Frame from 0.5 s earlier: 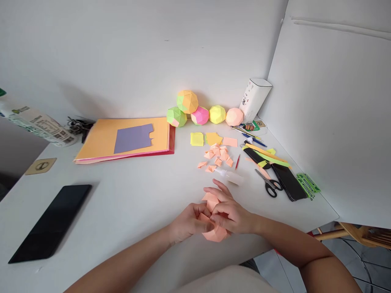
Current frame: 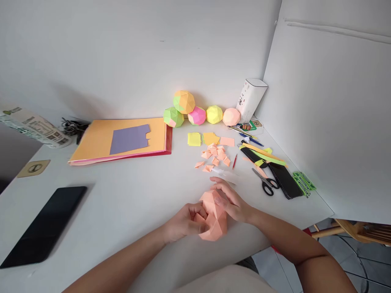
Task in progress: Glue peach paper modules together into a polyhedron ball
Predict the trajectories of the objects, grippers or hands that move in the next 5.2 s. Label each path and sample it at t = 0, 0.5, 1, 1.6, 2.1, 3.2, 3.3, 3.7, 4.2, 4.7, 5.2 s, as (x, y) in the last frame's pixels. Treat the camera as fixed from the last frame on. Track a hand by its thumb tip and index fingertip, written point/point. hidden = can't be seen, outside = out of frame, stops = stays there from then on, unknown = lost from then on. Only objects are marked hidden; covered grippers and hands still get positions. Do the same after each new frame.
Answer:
unfinished peach paper polyhedron: (213, 216) (210, 213) (209, 209) (207, 209) stops
small white glue bottle: (226, 175) (226, 175) (226, 175) (225, 174) (230, 172) (231, 202) (231, 202) stops
left hand: (209, 228)/(202, 225) (207, 223)/(206, 222) (205, 215)/(209, 209) (208, 216)/(208, 212) (206, 212)/(206, 210) (207, 215)/(210, 209) stops
right hand: (216, 199)/(210, 192) (213, 208)/(209, 189) (216, 199)/(213, 187) (227, 184)/(225, 175) (230, 179)/(230, 170) (230, 207)/(233, 195) (230, 209)/(234, 196) (231, 213)/(235, 198) (229, 212)/(234, 198) stops

